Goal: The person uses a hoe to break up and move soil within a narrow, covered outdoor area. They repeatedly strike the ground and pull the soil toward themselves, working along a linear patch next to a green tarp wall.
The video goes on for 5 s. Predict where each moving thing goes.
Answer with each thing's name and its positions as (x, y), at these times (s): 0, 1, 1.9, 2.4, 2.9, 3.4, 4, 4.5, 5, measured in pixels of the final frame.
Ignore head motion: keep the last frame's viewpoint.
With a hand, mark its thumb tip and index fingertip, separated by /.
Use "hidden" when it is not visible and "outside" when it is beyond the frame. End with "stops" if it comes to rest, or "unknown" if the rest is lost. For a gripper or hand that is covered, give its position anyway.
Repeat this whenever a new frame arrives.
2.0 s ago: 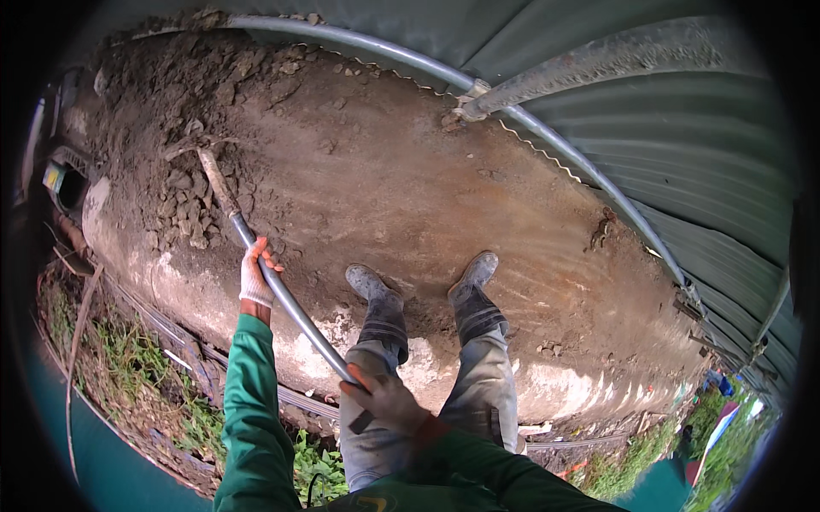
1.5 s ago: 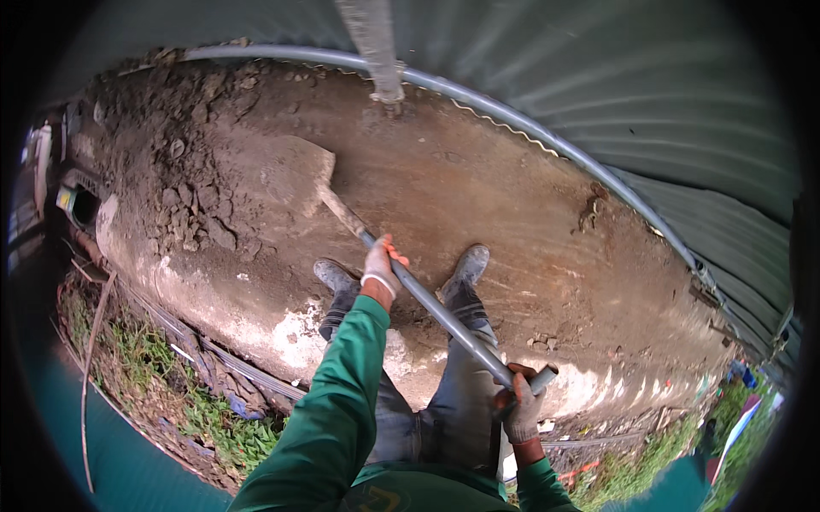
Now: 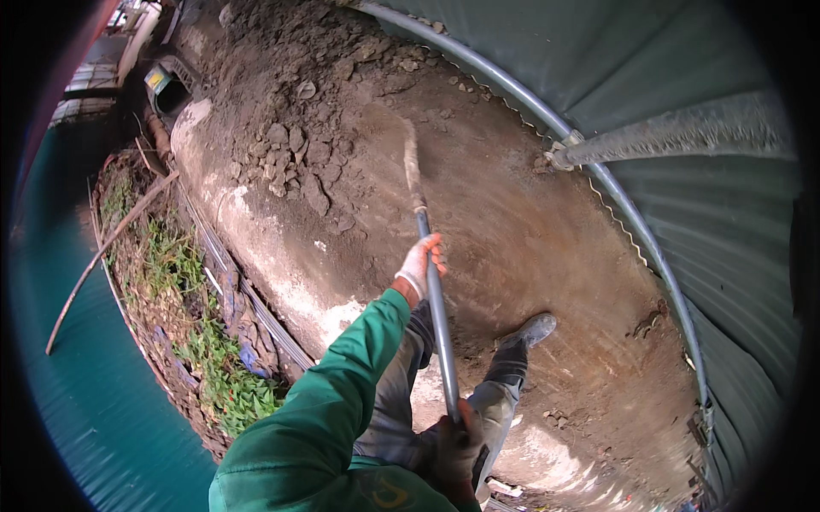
shovel with gray metal T-handle: (430, 262) (462, 318) (384, 292) (327, 269) (390, 318) (483, 336) (316, 282) (447, 345) (382, 291)
left hand: (435, 236)/(435, 243) (476, 310)/(478, 316) (397, 281)/(399, 285) (337, 265)/(330, 270) (390, 297)/(394, 303) (503, 328)/(503, 336) (323, 258)/(326, 265) (461, 336)/(460, 340) (395, 279)/(398, 285)
right hand: (447, 418)/(464, 405) (553, 441)/(548, 434) (450, 371)/(444, 371) (408, 355)/(394, 359) (518, 380)/(508, 385) (583, 427)/(574, 435) (383, 356)/(378, 355) (528, 445)/(522, 443) (449, 375)/(446, 373)

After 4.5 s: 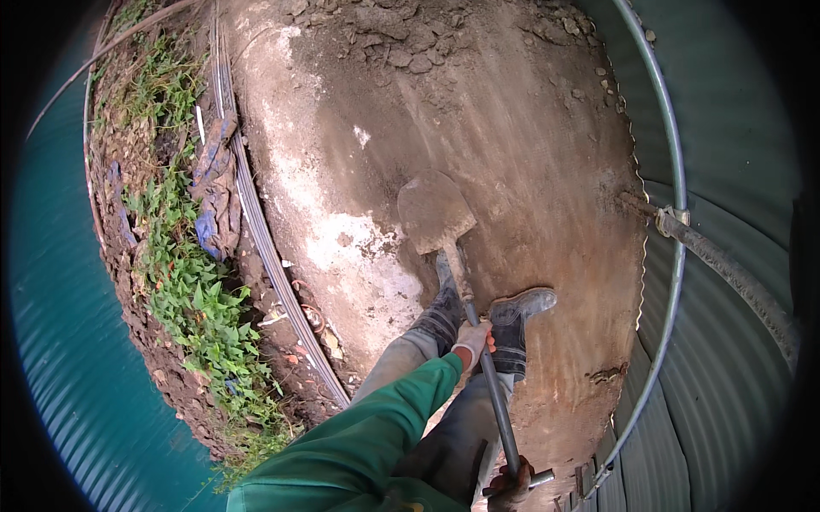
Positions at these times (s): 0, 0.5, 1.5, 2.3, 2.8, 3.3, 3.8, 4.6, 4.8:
shovel with gray metal T-handle: (475, 326) (439, 236) (433, 333) (605, 294) (591, 41) (545, 92) (534, 82) (522, 259) (554, 328)
left hand: (488, 320)/(484, 323) (447, 224)/(447, 232) (432, 296)/(433, 308) (604, 288)/(600, 294) (598, 53)/(591, 57) (555, 94)/(542, 97) (546, 72)/(541, 76) (541, 237)/(534, 248) (575, 314)/(567, 323)
right hand: (528, 463)/(515, 456) (494, 376)/(483, 368) (517, 447)/(511, 432) (606, 445)/(593, 433) (688, 164)/(669, 156) (573, 213)/(564, 216) (560, 245)/(550, 251) (565, 449)/(555, 456) (595, 469)/(585, 476)

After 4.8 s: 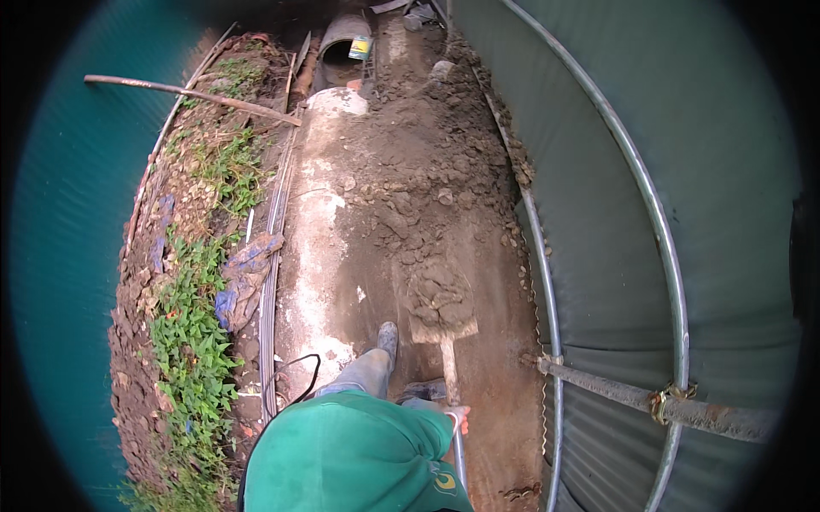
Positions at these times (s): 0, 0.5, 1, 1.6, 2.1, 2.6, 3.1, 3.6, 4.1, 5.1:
shovel with gray metal T-handle: (455, 410) (442, 350) (207, 350) (298, 369) (350, 368) (446, 402) (412, 277) (410, 299) (428, 352) (429, 320)
left hand: (470, 406)/(465, 412) (453, 338)/(453, 346) (218, 338)/(220, 338) (309, 362)/(308, 370) (351, 337)/(350, 344) (453, 398)/(451, 402) (418, 285)/(417, 288) (418, 291)/(415, 294) (435, 343)/(433, 347) (436, 308)/(436, 315)
right hand: (493, 503)/(486, 509) (542, 424)/(537, 434) (244, 308)/(258, 313) (303, 351)/(328, 343) (435, 470)/(434, 459) (451, 502)/(445, 502) (422, 367)/(426, 369) (432, 383)/(427, 386) (452, 451)/(449, 454) (537, 411)/(532, 420)

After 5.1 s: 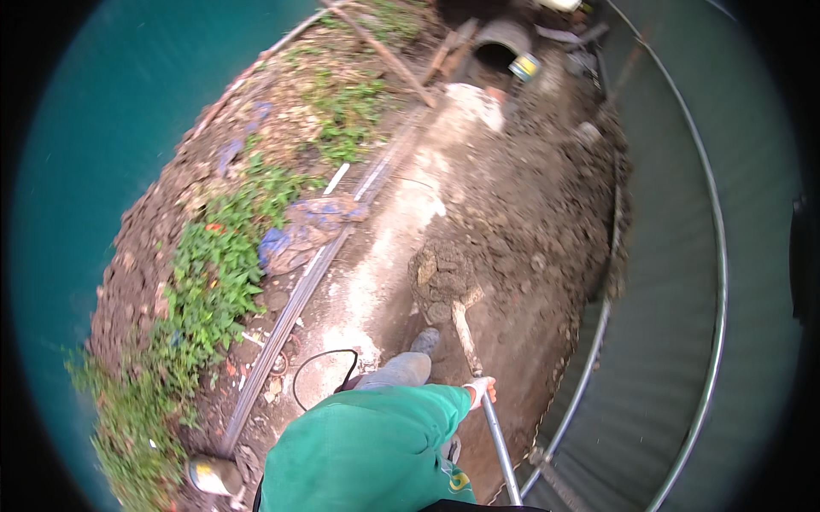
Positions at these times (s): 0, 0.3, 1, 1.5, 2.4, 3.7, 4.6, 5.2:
shovel with gray metal T-handle: (482, 387) (315, 250) (350, 406) (422, 434) (445, 394) (491, 336) (455, 437) (467, 493)
left hand: (492, 378)/(489, 384) (323, 237)/(327, 241) (343, 377)/(348, 380) (425, 423)/(423, 427) (443, 380)/(441, 384) (493, 332)/(491, 334) (461, 433)/(458, 435) (479, 490)/(474, 493)
right hand: (524, 503)/(515, 507) (474, 325)/(467, 337) (470, 444)/(474, 438) outside (437, 491)/(431, 485) (477, 419)/(471, 422) outside outside

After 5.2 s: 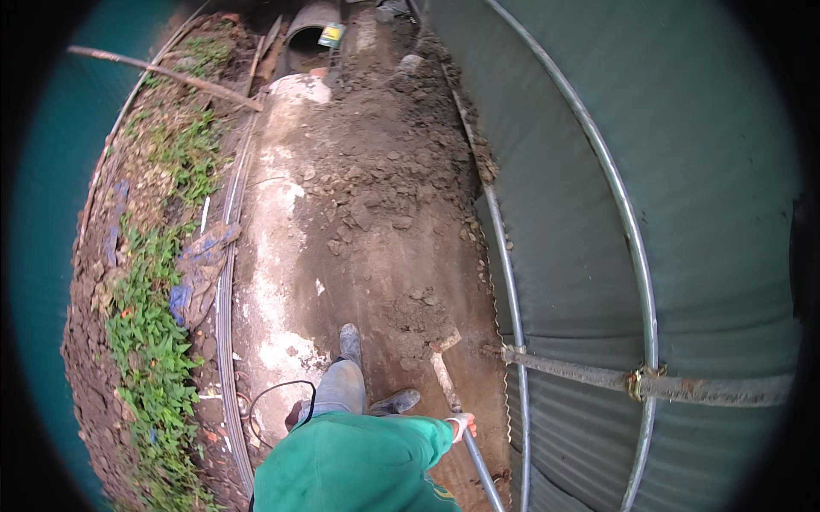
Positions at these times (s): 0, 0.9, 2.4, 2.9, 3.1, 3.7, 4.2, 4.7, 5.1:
shovel with gray metal T-handle: (460, 421) (258, 402) (439, 375) (408, 239) (402, 262) (398, 317) (442, 451) (425, 367) (136, 376)
left hand: (472, 413)/(470, 418) (257, 387)/(262, 387) (439, 376)/(438, 379) (412, 242)/(411, 244) (407, 260)/(405, 261) (404, 311)/(402, 315) (451, 447)/(448, 452) (426, 355)/(427, 362) (135, 353)/(139, 354)
right hand: (517, 500)/(510, 504) (256, 324)/(270, 322) (466, 466)/(457, 465) (424, 311)/(418, 312) (413, 338)/(405, 339) (408, 415)/(405, 418) outside (549, 434)/(555, 436) (233, 329)/(241, 329)

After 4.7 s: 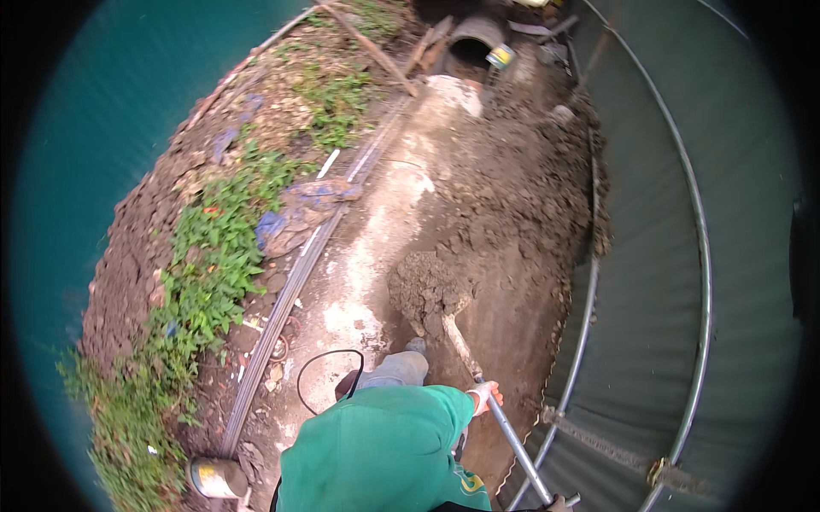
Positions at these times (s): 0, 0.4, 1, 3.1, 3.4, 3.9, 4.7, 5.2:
shovel with gray metal T-handle: (488, 393) (211, 274) (344, 390) (514, 297) (500, 306) (473, 414) (465, 340) (216, 322)
left hand: (494, 383)/(492, 389) (216, 252)/(221, 255) (343, 384)/(346, 386) (520, 297)/(517, 297) (506, 306)/(504, 309) (478, 412)/(476, 415) (471, 334)/(471, 338) (206, 290)/(211, 296)
right hand: (558, 494)/(560, 499) (375, 284)/(376, 288) (382, 325)/(395, 311) (492, 365)/(485, 364) (461, 382)/(456, 383) (427, 511)/outside (560, 436)/(562, 440) (320, 348)/(327, 324)

